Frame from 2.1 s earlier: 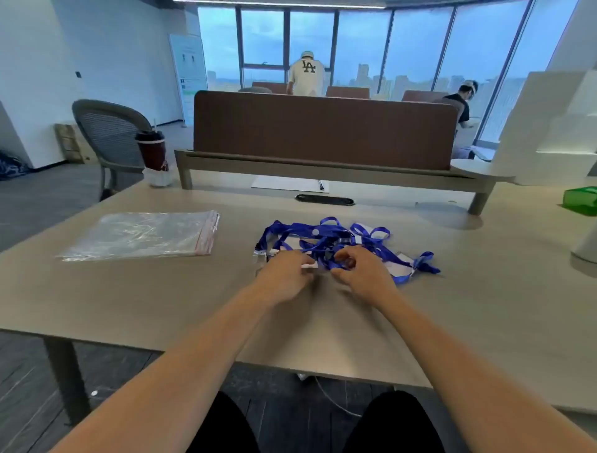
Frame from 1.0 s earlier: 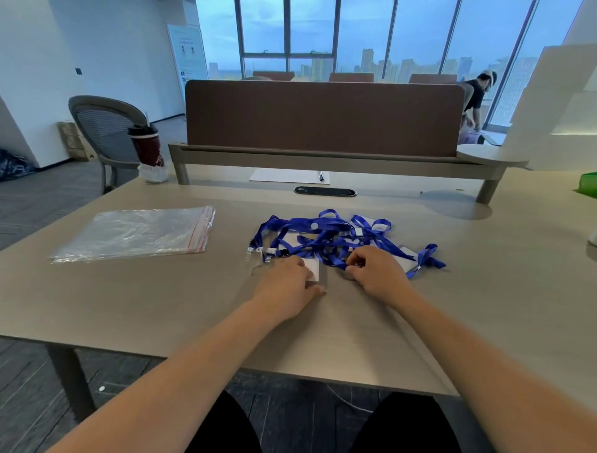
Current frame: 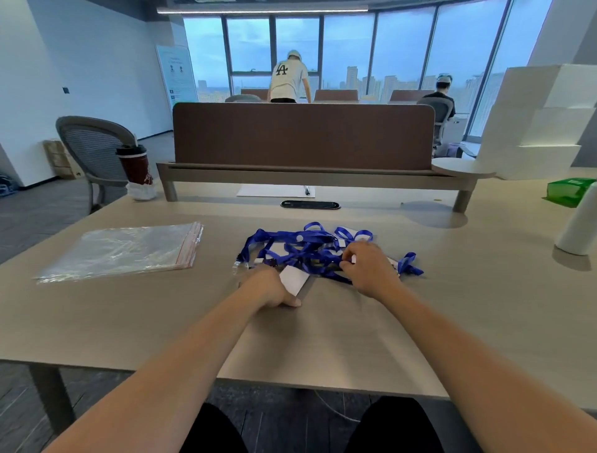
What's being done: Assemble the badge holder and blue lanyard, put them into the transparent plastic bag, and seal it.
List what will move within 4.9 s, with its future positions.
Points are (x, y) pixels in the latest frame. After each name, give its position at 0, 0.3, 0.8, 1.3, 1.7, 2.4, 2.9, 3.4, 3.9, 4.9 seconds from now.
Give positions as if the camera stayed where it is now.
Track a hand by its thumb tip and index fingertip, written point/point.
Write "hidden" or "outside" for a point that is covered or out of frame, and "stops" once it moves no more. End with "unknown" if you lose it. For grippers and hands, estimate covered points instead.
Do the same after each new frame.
clear badge holder with white card: (293, 279) (292, 256) (295, 188) (318, 180) (310, 184) (218, 161) (204, 248) (234, 259) (250, 262) (216, 224)
blue lanyard: (333, 262) (333, 253) (324, 223) (336, 230) (337, 243) (281, 226) (244, 271) (249, 253) (249, 252) (238, 252)
left hand: (298, 300)/(273, 277) (282, 272)/(281, 264) (287, 204)/(288, 202) (311, 196)/(315, 191) (302, 198)/(304, 194) (211, 175)/(209, 173) (192, 254)/(193, 241) (210, 249)/(224, 239) (239, 252)/(235, 245) (205, 201)/(204, 201)
right hand: (341, 259)/(341, 261) (345, 239)/(344, 243) (336, 193)/(333, 196) (345, 190)/(338, 192) (327, 229)/(329, 226) (276, 181)/(270, 184) (250, 239)/(250, 251) (231, 222)/(238, 221) (241, 221)/(249, 217) (240, 267)/(234, 259)

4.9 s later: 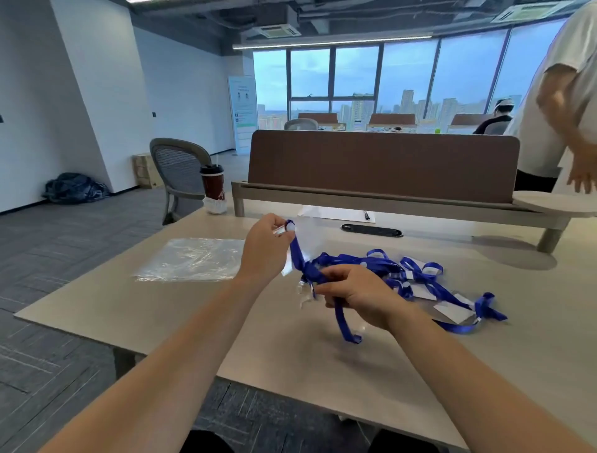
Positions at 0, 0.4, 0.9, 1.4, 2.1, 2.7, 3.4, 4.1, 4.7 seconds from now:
clear badge holder with white card: (297, 246) (320, 270) (337, 281) (320, 250) (321, 286) (311, 304) (280, 264) (279, 251) (280, 252)
blue lanyard: (315, 275) (321, 268) (325, 278) (318, 255) (312, 281) (301, 305) (274, 262) (275, 248) (276, 252)
left hand: (289, 223)/(287, 223) (307, 250)/(301, 244) (324, 256)/(330, 252) (306, 234)/(306, 233) (316, 252)/(311, 253) (310, 277)/(297, 268) (239, 251)/(245, 249) (237, 265)/(240, 266) (235, 252)/(238, 257)
right hand: (317, 289)/(311, 281) (343, 258)/(333, 244) (343, 252)/(336, 245) (333, 274)/(321, 273) (323, 274)/(319, 269) (307, 293)/(308, 263) (280, 254)/(284, 248) (280, 241)/(283, 238) (283, 245)/(284, 238)

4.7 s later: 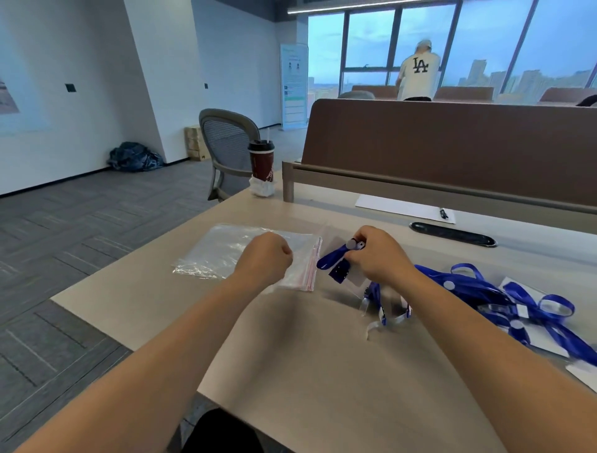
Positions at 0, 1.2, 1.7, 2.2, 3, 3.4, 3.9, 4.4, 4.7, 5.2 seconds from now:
clear badge holder with white card: (343, 260) (371, 295) (372, 293) (359, 292) (353, 298) (350, 292) (344, 296) (337, 299) (331, 300) (325, 311)
blue lanyard: (338, 259) (357, 281) (358, 274) (359, 276) (355, 279) (359, 276) (352, 282) (340, 290) (337, 292) (335, 301)
transparent zip plastic bag: (248, 256) (285, 275) (281, 286) (281, 288) (291, 284) (294, 280) (300, 283) (299, 287) (302, 285) (315, 300)
left hand: (287, 253)/(289, 259) (324, 273)/(322, 274) (326, 287)/(324, 289) (333, 294)/(332, 295) (337, 289)/(333, 291) (336, 284)/(332, 286) (338, 281)/(336, 284) (332, 285)/(331, 285) (330, 279)/(330, 282) (314, 297)/(313, 293)
right hand: (347, 251)/(350, 242) (365, 273)/(372, 265) (367, 268)/(377, 273) (366, 273)/(375, 277) (358, 279)/(355, 292) (348, 279)/(349, 290) (345, 287)/(340, 296) (344, 288)/(339, 290) (347, 288)/(340, 280) (366, 274)/(354, 274)

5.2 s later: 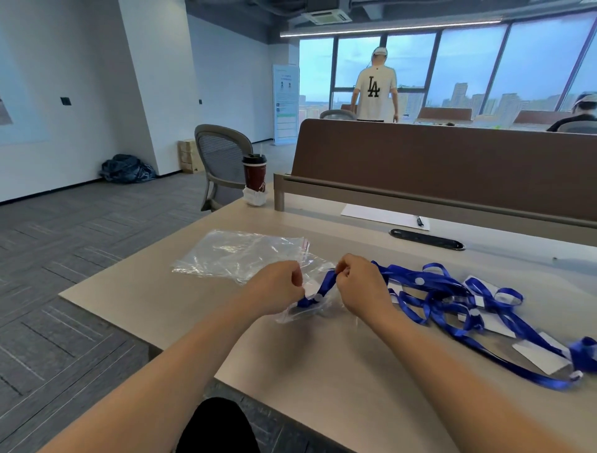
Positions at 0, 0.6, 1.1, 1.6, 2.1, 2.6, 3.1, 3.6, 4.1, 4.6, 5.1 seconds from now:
clear badge holder with white card: (310, 301) (299, 282) (308, 275) (310, 296) (307, 301) (306, 295) (305, 297) (302, 299) stops
blue lanyard: (318, 292) (307, 274) (316, 269) (322, 298) (317, 306) (316, 301) (316, 305) (313, 307) (315, 307) (317, 311) (320, 309)
transparent zip plastic bag: (300, 288) (298, 265) (313, 236) (318, 266) (310, 277) (309, 277) (308, 283) (309, 288) (308, 288) (313, 289) (315, 288)
left hand: (300, 289)/(299, 285) (264, 257)/(273, 256) (285, 191)/(277, 185) (289, 221)/(289, 221) (284, 233)/(284, 235) (277, 236)/(276, 235) (274, 238)/(278, 243) (285, 243)/(285, 246) (280, 243)/(284, 250) (299, 251)/(296, 248) (302, 248)/(302, 241)
right hand: (345, 268)/(335, 269) (342, 257)/(333, 224) (367, 188)/(366, 190) (336, 233)/(337, 217) (316, 238)/(316, 232) (303, 238)/(301, 234) (304, 243)/(303, 240) (291, 245)/(289, 245) (287, 242)/(288, 243) (303, 250)/(303, 252) (315, 254)/(313, 253)

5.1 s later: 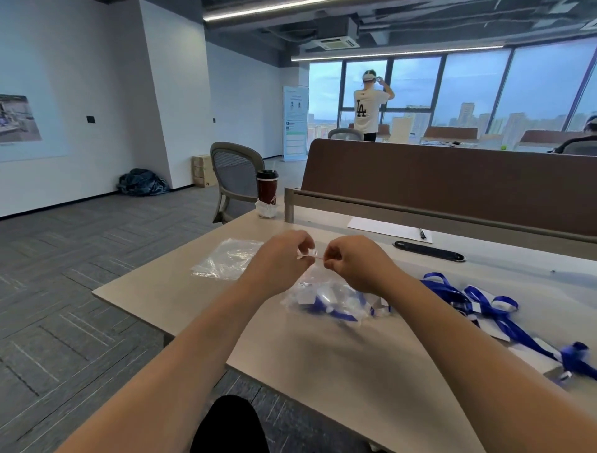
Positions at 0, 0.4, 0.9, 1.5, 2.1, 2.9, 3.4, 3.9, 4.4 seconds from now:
clear badge holder with white card: (312, 301) (317, 300) (315, 302) (313, 302) (319, 306) (320, 310) (318, 302) (320, 278) (521, 326)
blue lanyard: (327, 308) (330, 310) (327, 311) (326, 311) (331, 314) (329, 316) (328, 306) (326, 270) (544, 317)
transparent zip plastic bag: (324, 290) (327, 292) (328, 290) (329, 292) (339, 294) (338, 295) (322, 279) (327, 236) (521, 249)
left hand: (313, 253)/(313, 247) (315, 254)/(320, 254) (324, 258)/(319, 243) (331, 256)/(333, 255) (336, 262)/(331, 254) (329, 258)/(331, 264) (288, 246)/(284, 247) (281, 184)/(284, 187) (437, 160)/(438, 164)
right hand: (324, 259)/(323, 259) (328, 257)/(328, 257) (343, 260)/(341, 262) (338, 258)/(337, 258) (363, 266)/(361, 266) (368, 265)/(367, 266) (371, 244)/(370, 247) (390, 191)/(387, 194) outside

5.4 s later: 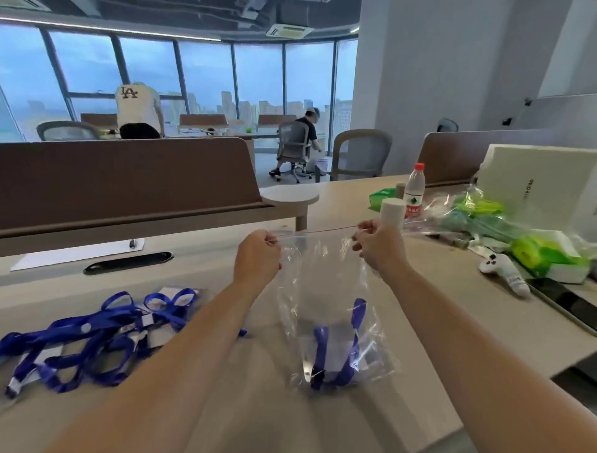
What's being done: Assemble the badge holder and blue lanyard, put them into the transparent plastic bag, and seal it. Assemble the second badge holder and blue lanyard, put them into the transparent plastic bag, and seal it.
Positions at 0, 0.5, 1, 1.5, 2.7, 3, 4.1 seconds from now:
clear badge holder with white card: (338, 360) (331, 340) stops
blue lanyard: (338, 355) (327, 338) stops
transparent zip plastic bag: (328, 308) outside stops
blue lanyard: hidden hidden hidden (52, 357) (19, 312) (42, 309) (47, 358)
clear badge holder with white card: (39, 362) (39, 362) (39, 362) (39, 362) (39, 362) (45, 360) (64, 390)
left hand: (273, 242)/(278, 245) (275, 265)/(267, 252) (195, 286)/(201, 287) outside outside (14, 372)/(20, 381) (53, 419)/(28, 412)
right hand: (358, 229)/(356, 225) (332, 258)/(336, 250) (228, 266)/(229, 260) (40, 338)/(36, 338) (8, 265)/(16, 258) (33, 265)/(37, 262) (30, 313)/(35, 308)

